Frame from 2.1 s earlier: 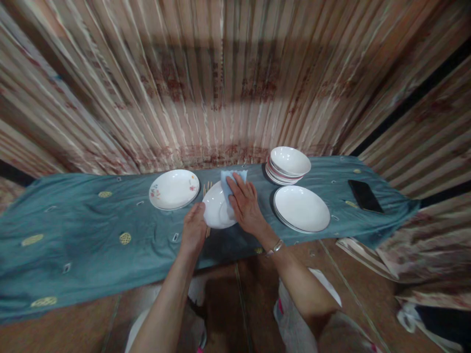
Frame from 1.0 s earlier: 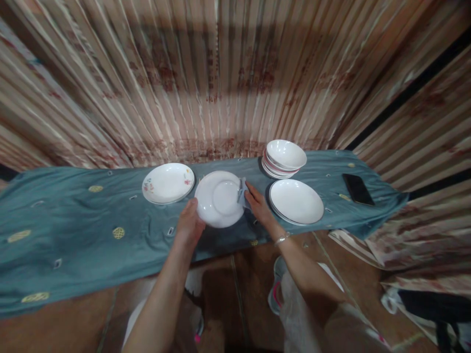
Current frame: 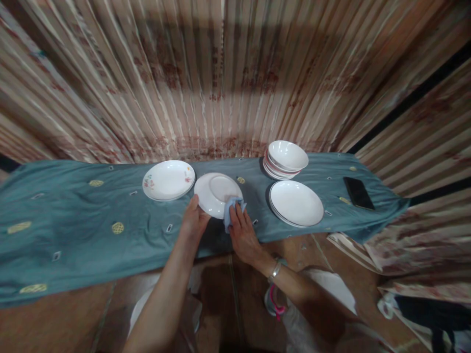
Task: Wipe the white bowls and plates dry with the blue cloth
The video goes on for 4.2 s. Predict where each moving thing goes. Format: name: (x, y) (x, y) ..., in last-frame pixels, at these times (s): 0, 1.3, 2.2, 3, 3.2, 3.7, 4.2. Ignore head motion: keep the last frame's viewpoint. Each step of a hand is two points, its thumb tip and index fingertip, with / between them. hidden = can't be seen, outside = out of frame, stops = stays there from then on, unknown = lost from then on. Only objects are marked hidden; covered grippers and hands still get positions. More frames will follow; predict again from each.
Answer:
white plate with thin dark rim: (219, 195) (226, 194) (226, 198) (227, 197) (227, 197) (228, 196) (231, 195)
blue cloth: (233, 211) (212, 199) (234, 188) (241, 196) (241, 200) (231, 206) (225, 193)
left hand: (198, 193)/(201, 186) (198, 191)/(211, 191) (211, 193)/(213, 191) stops
right hand: (232, 226)/(231, 205) (213, 217)/(203, 200) (232, 198)/(231, 182) (239, 209)/(237, 194) (240, 212)/(236, 198) (232, 222)/(225, 206) (226, 211)/(220, 194)

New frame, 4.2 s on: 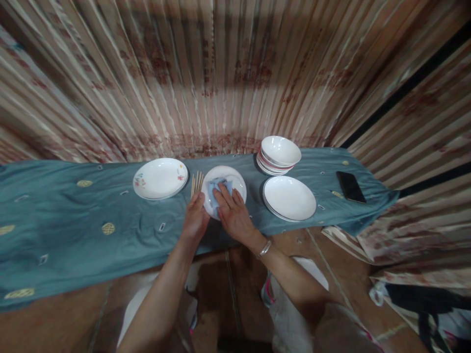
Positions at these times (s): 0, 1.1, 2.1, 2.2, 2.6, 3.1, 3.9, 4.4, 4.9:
white plate with thin dark rim: (224, 192) (223, 198) (220, 200) (219, 199) (219, 198) (222, 194) (223, 198) (223, 198) (221, 201)
blue cloth: (218, 190) (238, 188) (238, 206) (234, 211) (227, 215) (215, 204) (224, 174) (236, 184) hidden
right hand: (219, 208)/(212, 191) (237, 192)/(235, 181) (236, 216)/(235, 201) (233, 220)/(232, 204) (229, 231)/(220, 213) (213, 220)/(208, 201) (220, 182)/(217, 170) (238, 175)/(232, 170) unknown

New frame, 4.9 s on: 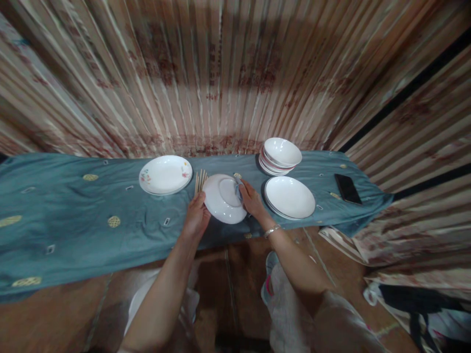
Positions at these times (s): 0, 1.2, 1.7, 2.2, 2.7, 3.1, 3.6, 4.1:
white plate with thin dark rim: (224, 198) (221, 195) (227, 194) (236, 184) (253, 188) (279, 194) (294, 196) (291, 196)
blue cloth: hidden (221, 207) (230, 196) (258, 174) (283, 177) (310, 184) (320, 190) (315, 192)
left hand: (206, 190)/(207, 190) (199, 192)/(203, 184) (208, 192)/(208, 188) (209, 193)/(208, 193) (236, 205)/(231, 200) (257, 203)/(254, 200) (273, 199)/(270, 192) (269, 198)/(269, 191)

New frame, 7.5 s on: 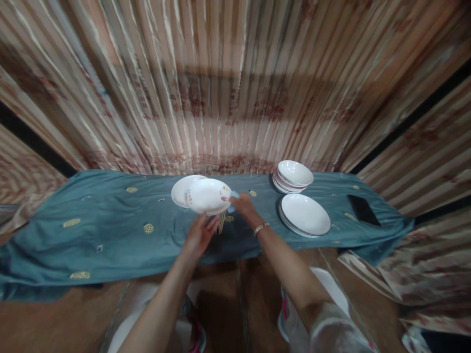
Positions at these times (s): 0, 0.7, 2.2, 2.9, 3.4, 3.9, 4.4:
blue cloth: hidden (263, 215) (244, 196) (239, 213) (247, 226) (256, 226) (255, 210)
white plate with floral pattern: (210, 196) (236, 208) (248, 213) stops
left hand: (209, 211)/(207, 212) (232, 221)/(227, 218) (238, 214)/(226, 204) (239, 215)/(227, 204) (241, 214)/(229, 204) (241, 214)/(230, 203) (246, 214)/(233, 202)

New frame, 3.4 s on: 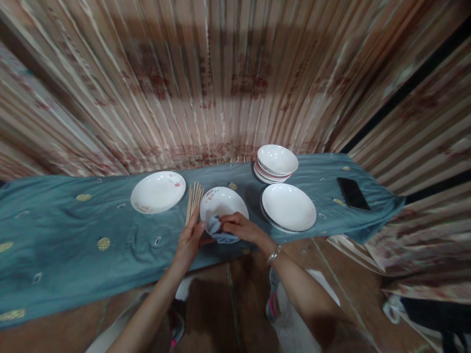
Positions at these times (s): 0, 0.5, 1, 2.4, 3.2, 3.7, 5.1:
blue cloth: (219, 230) (234, 226) (233, 208) (227, 229) (237, 203) (232, 193) (207, 206)
right hand: (221, 229)/(219, 236) (236, 222)/(238, 231) (236, 212)/(231, 211) (234, 236)/(227, 241) (239, 210)/(233, 208) (232, 202)/(227, 192) (211, 213)/(199, 203)

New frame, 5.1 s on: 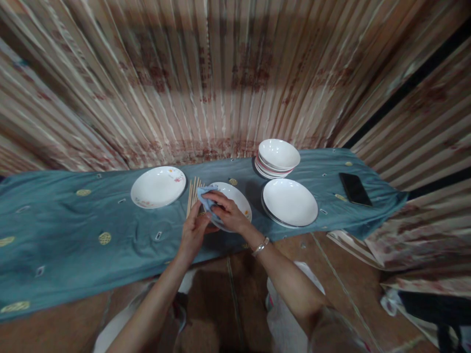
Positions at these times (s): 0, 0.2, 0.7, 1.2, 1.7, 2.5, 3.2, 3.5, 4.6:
blue cloth: (208, 201) (208, 203) (218, 222) (234, 229) (241, 215) (227, 195) (235, 216) (237, 210) (225, 193)
left hand: (213, 213)/(203, 198) (203, 207)/(204, 198) (204, 208)/(203, 199) (214, 213)/(205, 199) stops
right hand: (212, 208)/(199, 198) (213, 211)/(201, 205) (221, 227)/(215, 228) (240, 234)/(237, 239) (245, 215)/(243, 222) (230, 208)/(220, 201) (240, 217)/(236, 226) (243, 212)/(237, 218) (230, 208)/(218, 200)

